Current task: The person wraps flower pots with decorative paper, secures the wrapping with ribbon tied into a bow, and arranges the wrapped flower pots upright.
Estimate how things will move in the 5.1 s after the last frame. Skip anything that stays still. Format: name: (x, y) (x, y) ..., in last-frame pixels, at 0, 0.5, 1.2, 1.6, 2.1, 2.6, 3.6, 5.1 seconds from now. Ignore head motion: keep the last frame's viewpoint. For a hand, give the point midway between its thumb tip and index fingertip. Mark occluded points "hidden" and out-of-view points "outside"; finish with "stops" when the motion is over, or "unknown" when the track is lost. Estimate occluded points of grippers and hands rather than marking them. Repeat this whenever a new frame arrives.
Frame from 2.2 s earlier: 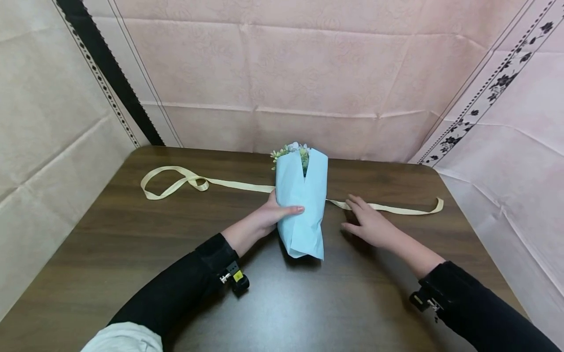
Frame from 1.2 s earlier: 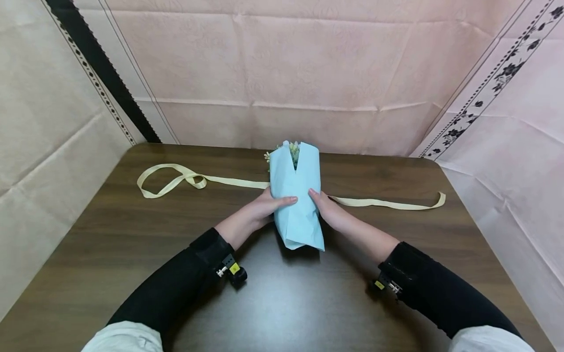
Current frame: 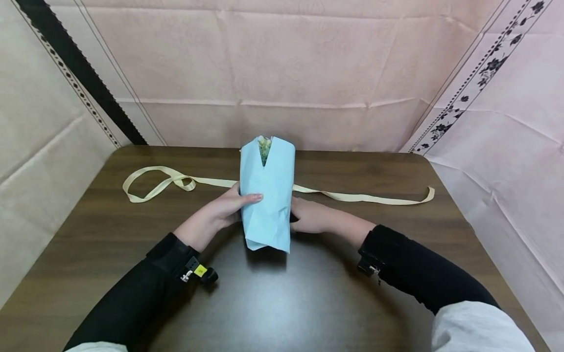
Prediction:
flower pot wrapped in light blue paper: (266, 193) (278, 196) (283, 200) (282, 199) (283, 198) (284, 196) (279, 197) (273, 200)
pale yellow ribbon: (301, 189) (243, 187) (243, 187) (243, 187) (247, 188) (248, 185) (242, 194) (274, 163)
left hand: (258, 188) (271, 192) (267, 188) (223, 176) (180, 182) (184, 188) (144, 158) (323, 124)
right hand: (276, 209) (297, 193) (284, 198) (283, 199) (284, 198) (285, 197) (280, 198) (267, 202)

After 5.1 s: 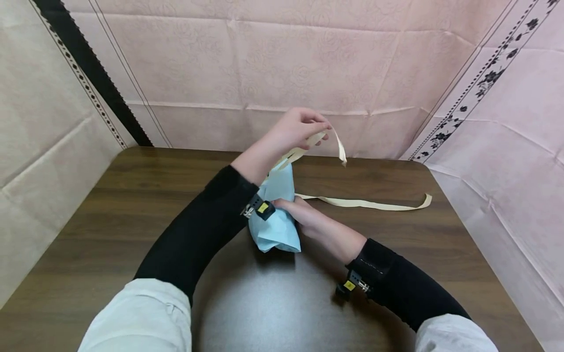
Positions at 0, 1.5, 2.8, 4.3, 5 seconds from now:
pale yellow ribbon: (280, 165) (278, 177) (273, 180) (267, 178) (268, 181)
left hand: (328, 129) (270, 163) (258, 184) (254, 189) (253, 189)
right hand: (271, 204) (268, 204) (270, 203) (324, 154) (372, 147)

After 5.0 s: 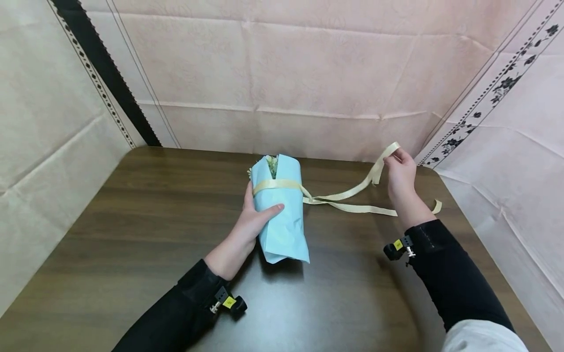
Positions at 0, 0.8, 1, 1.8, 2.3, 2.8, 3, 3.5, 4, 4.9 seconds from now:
pale yellow ribbon: (277, 183) (278, 183) (278, 183) (281, 187) (280, 187) (280, 185) (280, 184) (280, 186) (284, 188) (292, 186)
left hand: (263, 192) (263, 193) (262, 194) (266, 197) (266, 197) (265, 195) (264, 195) (263, 189) (276, 192) (285, 197)
right hand: (383, 151) (313, 198) (302, 205) (292, 217) (301, 228) (312, 218) (313, 215) (306, 193) (300, 189) (277, 172)

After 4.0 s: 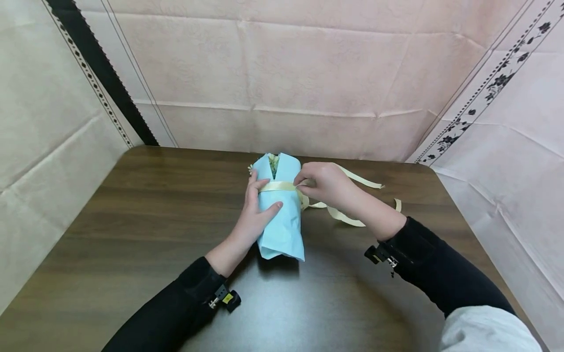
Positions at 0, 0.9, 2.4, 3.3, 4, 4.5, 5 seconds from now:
pale yellow ribbon: (279, 186) (288, 184) (292, 187) (288, 184) (289, 184) (283, 183) (284, 185)
left hand: (273, 191) (281, 195) (286, 193) (285, 191) (284, 189) (279, 187) (278, 189)
right hand: (296, 187) (273, 170) (297, 98) (256, 136) (287, 180) (284, 182) (292, 168)

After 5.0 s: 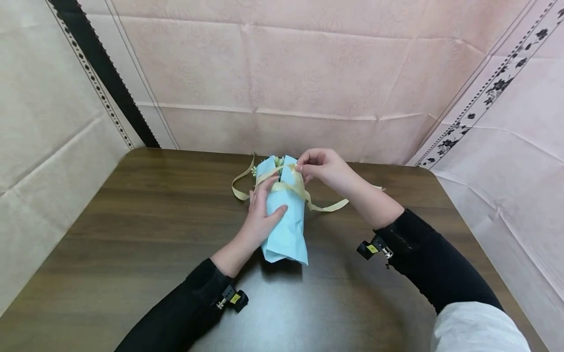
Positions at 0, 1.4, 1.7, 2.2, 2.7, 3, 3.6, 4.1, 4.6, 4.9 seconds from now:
right hand: (295, 170) (270, 155) (287, 177) (292, 180) (282, 190) (281, 186) (286, 185) (282, 188) stops

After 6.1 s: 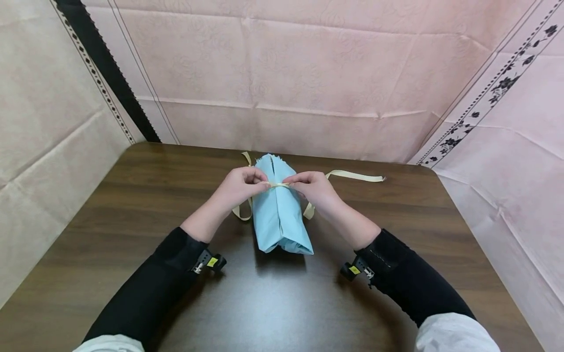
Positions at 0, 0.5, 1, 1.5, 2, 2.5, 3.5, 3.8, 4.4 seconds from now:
left hand: (266, 184) (251, 178) (241, 165) (235, 159) (227, 154) (220, 151) (202, 173) (237, 174) (277, 193)
right hand: (285, 183) (295, 179) (297, 180) (298, 180) (298, 180) (310, 176) (315, 186) (308, 189) (301, 188)

